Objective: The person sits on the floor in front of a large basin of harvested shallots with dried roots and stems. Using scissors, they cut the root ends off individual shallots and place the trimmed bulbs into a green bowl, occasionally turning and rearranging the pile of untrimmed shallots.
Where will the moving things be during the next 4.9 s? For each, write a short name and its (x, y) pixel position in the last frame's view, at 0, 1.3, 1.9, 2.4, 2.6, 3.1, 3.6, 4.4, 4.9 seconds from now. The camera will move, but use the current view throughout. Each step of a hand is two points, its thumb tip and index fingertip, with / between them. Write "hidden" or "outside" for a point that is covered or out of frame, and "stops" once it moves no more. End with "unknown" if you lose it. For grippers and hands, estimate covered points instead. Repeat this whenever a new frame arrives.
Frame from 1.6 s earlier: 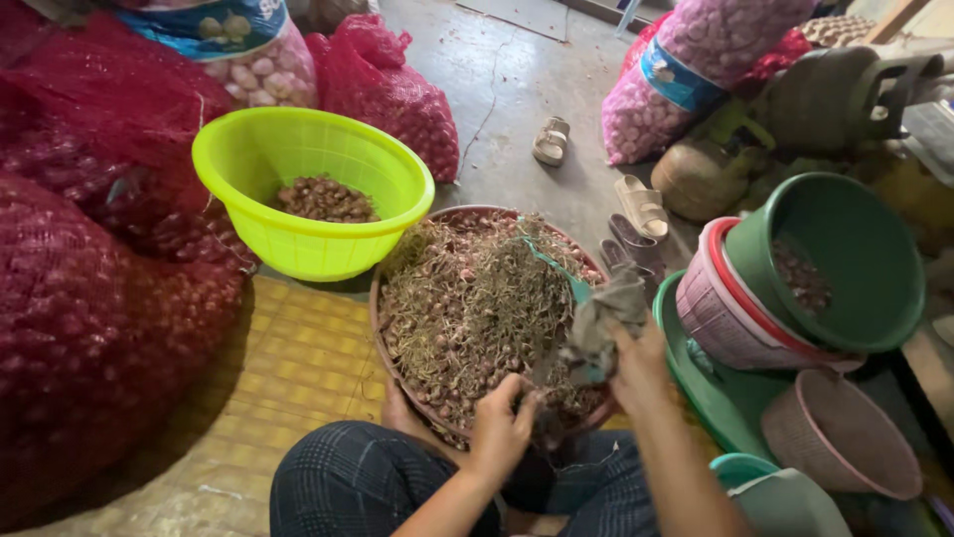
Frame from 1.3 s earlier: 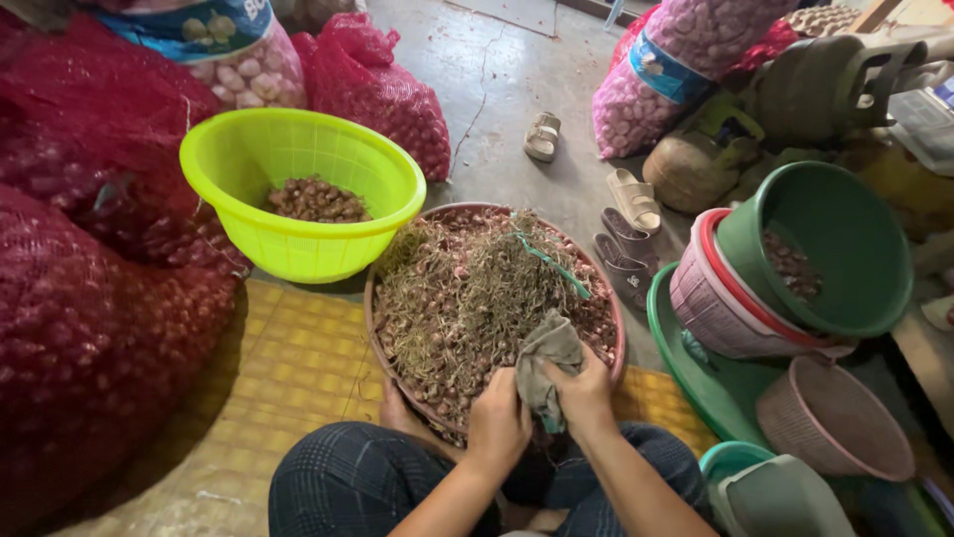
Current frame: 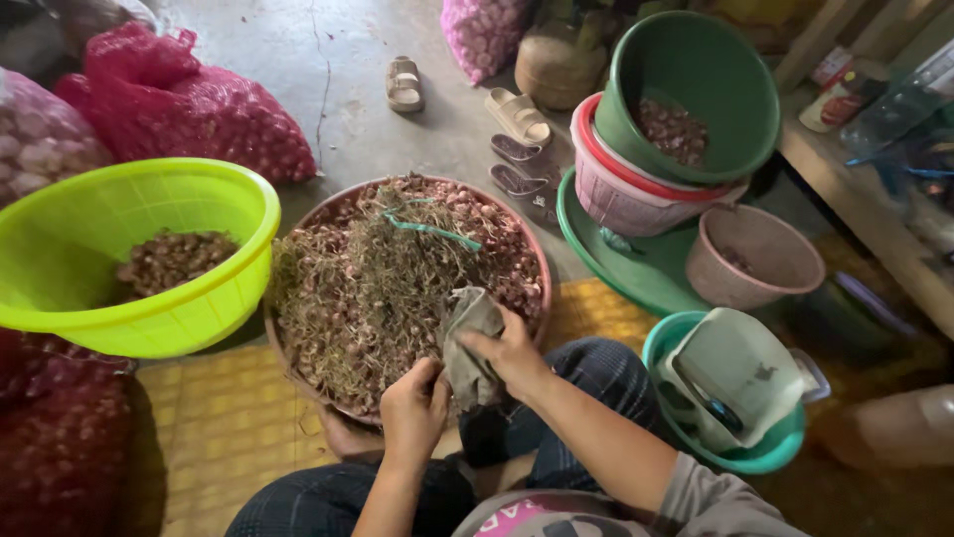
grey cloth rag: (470, 343) (612, 286) (645, 277) stops
metal scissors with dark handles: (447, 391) (453, 359) (486, 367) (530, 312) (507, 317) (500, 325) (468, 351) (454, 353) (462, 351)
left hand: (443, 377)/(440, 374) (456, 375)/(452, 382) (489, 361)/(483, 364) (387, 298)/(380, 294) (373, 298)/(366, 299) (414, 321)/(403, 313) (400, 324)/(397, 320) (409, 328)/(404, 324) (416, 329)/(413, 329)
right hand: (461, 339)/(461, 317) (600, 270)/(626, 266) (496, 383)/(488, 343) (525, 337)/(519, 307) (505, 339)/(499, 312) (501, 348)/(497, 329) (482, 370)/(475, 346) (452, 374)/(454, 339) (455, 371)/(461, 338)

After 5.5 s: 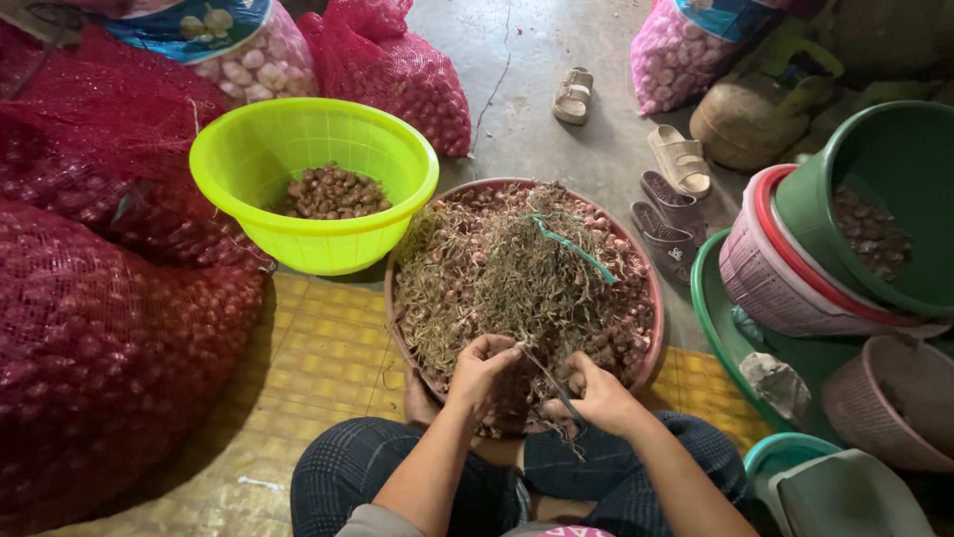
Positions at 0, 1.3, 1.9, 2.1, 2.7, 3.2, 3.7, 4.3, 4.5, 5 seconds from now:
metal scissors with dark handles: (556, 386) (554, 386) (552, 379) (592, 365) (584, 380) (565, 396) (555, 395) (553, 391) (546, 386) (555, 386)
left hand: (517, 347)/(515, 339) (508, 342)/(511, 334) (526, 363)/(516, 357) (509, 346)/(506, 343) (514, 356)/(500, 346) (510, 362)/(497, 356) (518, 367)/(506, 361) (513, 375)/(501, 373) (517, 378)/(507, 377) (527, 375)/(513, 374)
right hand: (548, 409)/(561, 374) (557, 410)/(557, 386) (553, 407)/(559, 380) (569, 376)/(580, 348) (572, 400)/(579, 372) (569, 432)/(580, 396) (568, 435)/(580, 394) (568, 424)/(574, 381) (562, 412)/(566, 378) (555, 419)/(575, 380)

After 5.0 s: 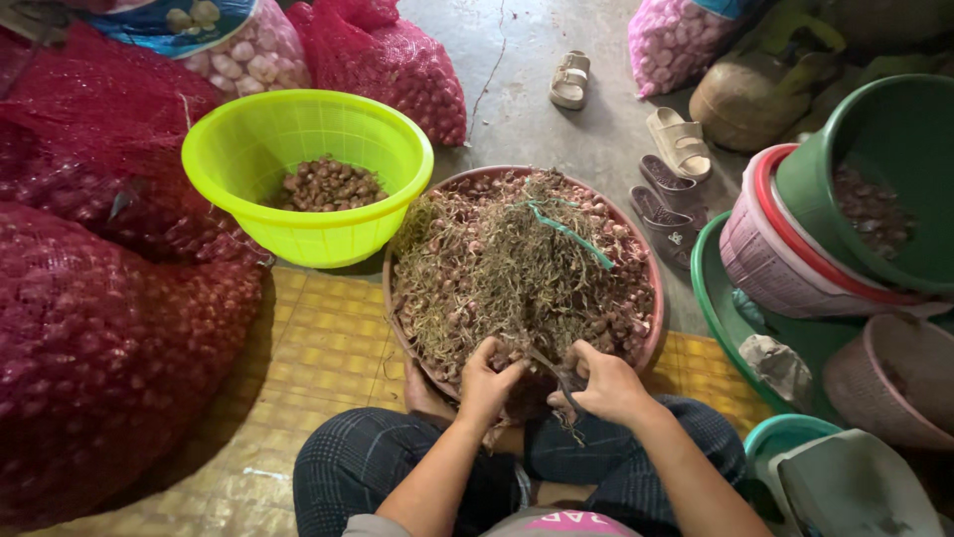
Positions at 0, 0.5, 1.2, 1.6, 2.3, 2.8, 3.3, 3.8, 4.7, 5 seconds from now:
metal scissors with dark handles: (553, 371) (557, 375) (561, 373) (569, 365) (586, 335) (559, 383) (588, 354) (591, 354) (616, 346) (611, 349)
small shallot bulb: (504, 357) (507, 360) (508, 359) (527, 358) (533, 361) (516, 358) (505, 336) hidden hidden hidden
left hand: (525, 361)/(511, 360) (526, 360)/(519, 355) (525, 363)/(518, 358) (531, 370)/(525, 359) (533, 366)/(532, 350) (533, 359)/(528, 353) (498, 332)/(500, 329) (314, 110)/(327, 111) (540, 272)/(501, 240) (552, 283)/(528, 233)
right hand: (553, 404)/(573, 364) (553, 401)/(566, 375) (555, 400)/(568, 376) (549, 373)/(568, 339) (562, 355)/(571, 334) (552, 410)/(564, 380) (572, 376)/(576, 359) (577, 375)/(579, 356) (597, 359)/(599, 349) (592, 361)/(596, 348)

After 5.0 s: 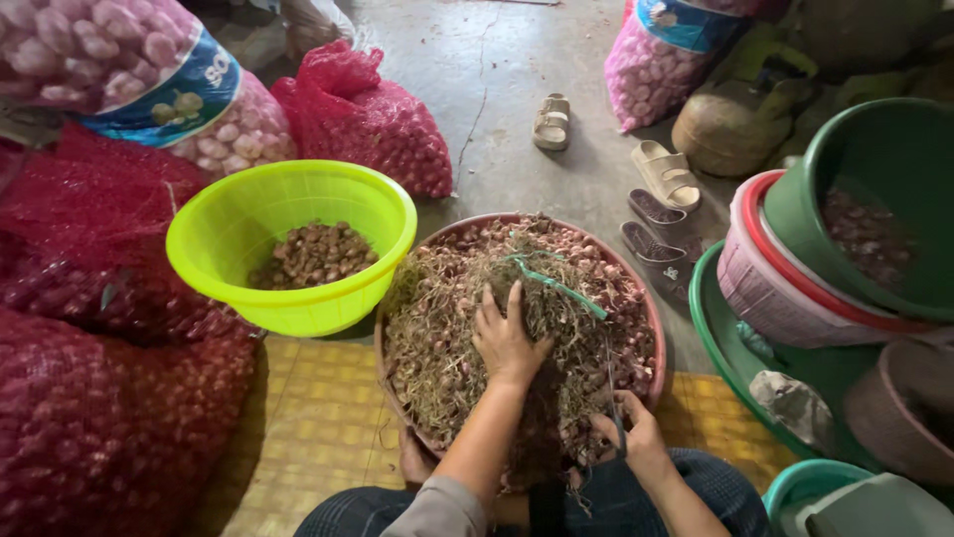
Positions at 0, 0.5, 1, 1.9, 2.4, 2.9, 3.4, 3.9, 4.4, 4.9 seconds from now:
metal scissors with dark handles: (614, 403) (611, 399) (628, 380) (648, 307) (633, 321) (618, 296) (610, 287) (637, 312) (612, 343) (611, 339)
bundle of dried shallot stems with green tie: (543, 306) (514, 274) (533, 299) (537, 341) (545, 317) (558, 308) stops
left hand: (546, 337)/(517, 288) (483, 280)/(462, 244) (512, 312)/(504, 278) (517, 323)/(518, 306) (496, 280)/(493, 271) (557, 343)/(560, 320) (544, 357)/(548, 335) (546, 310)/(535, 302) (540, 315)/(531, 311) (525, 307)/(529, 303)
right hand: (595, 417)/(599, 401) (592, 414)/(595, 400) (603, 391)/(608, 369) (615, 317)/(634, 290) (608, 320)/(624, 299) (584, 290)/(597, 263) (589, 288)/(594, 257) (608, 309)/(639, 286) (589, 350)/(604, 324) (588, 344)/(601, 322)

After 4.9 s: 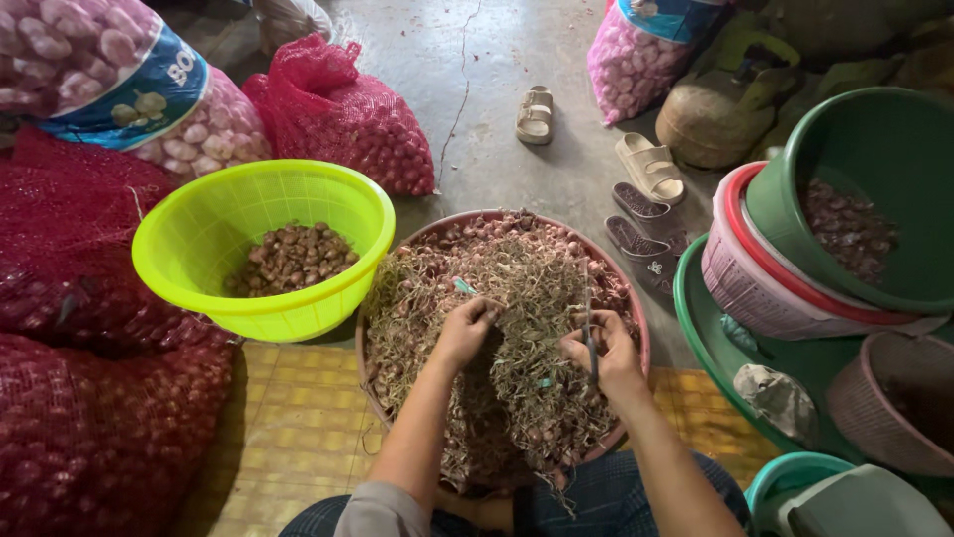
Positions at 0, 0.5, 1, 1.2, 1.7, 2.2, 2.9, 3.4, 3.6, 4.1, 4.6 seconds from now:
metal scissors with dark handles: (590, 337) (557, 312) (571, 322) (615, 308) (596, 319) (603, 320) (559, 300) (576, 288) (584, 285) (581, 359) (548, 388)
bundle of dried shallot stems with green tie: (532, 303) (503, 318) (526, 320) (535, 328) (538, 317) (540, 321) (508, 326) (525, 313) (532, 298) (532, 306) (532, 306)
left hand: (504, 306)/(508, 302) (513, 373)/(528, 346) (484, 343)/(485, 336) (519, 368)/(503, 332) (496, 359)/(488, 328) (490, 348)/(487, 324) (419, 339)/(429, 322) (478, 343)/(476, 327) (465, 328)/(462, 323) (463, 349)/(451, 329) (455, 357)/(459, 340)
right hand: (567, 343)/(581, 319) (540, 325)/(565, 298) (554, 327)/(573, 300) (592, 306)/(615, 286) (571, 323)/(579, 288) (583, 323)/(590, 293) (551, 313)/(551, 268) (561, 290)/(562, 246) (571, 287)/(575, 244) (578, 348)/(575, 344) (542, 412)/(549, 387)

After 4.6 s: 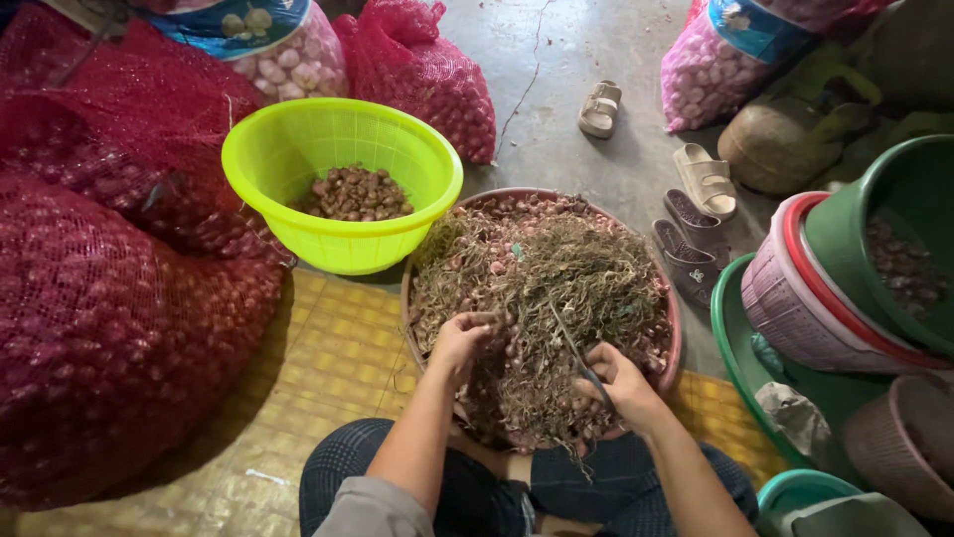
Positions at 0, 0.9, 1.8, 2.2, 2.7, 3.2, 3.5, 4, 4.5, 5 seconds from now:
metal scissors with dark handles: (581, 362) (537, 360) (536, 357) (538, 357) (537, 360) (565, 367) (568, 384) (549, 361) (561, 392) (546, 381)
small shallot bulb: (492, 322) (487, 342) (496, 333) (491, 324) (500, 337) hidden hidden hidden hidden hidden
small shallot bulb: hidden hidden hidden hidden hidden hidden (503, 326) (504, 336) (509, 348) (500, 348)
left hand: (501, 315)/(504, 301) (482, 332)/(483, 320) (499, 313)/(498, 312) (501, 322)/(494, 306) (519, 335)/(510, 323) (525, 327)/(510, 310) (517, 324)/(507, 320) (513, 326)/(515, 324) (515, 357)/(518, 339) (526, 353)/(521, 351)
right hand: (574, 382)/(581, 362) (529, 382)/(539, 366) (521, 373)/(532, 351) (528, 372)/(538, 354) (521, 371)/(532, 358) (546, 375)/(555, 362) (552, 396)/(559, 376) (535, 378)/(547, 364) (554, 411)/(561, 393) (531, 398)/(540, 380)

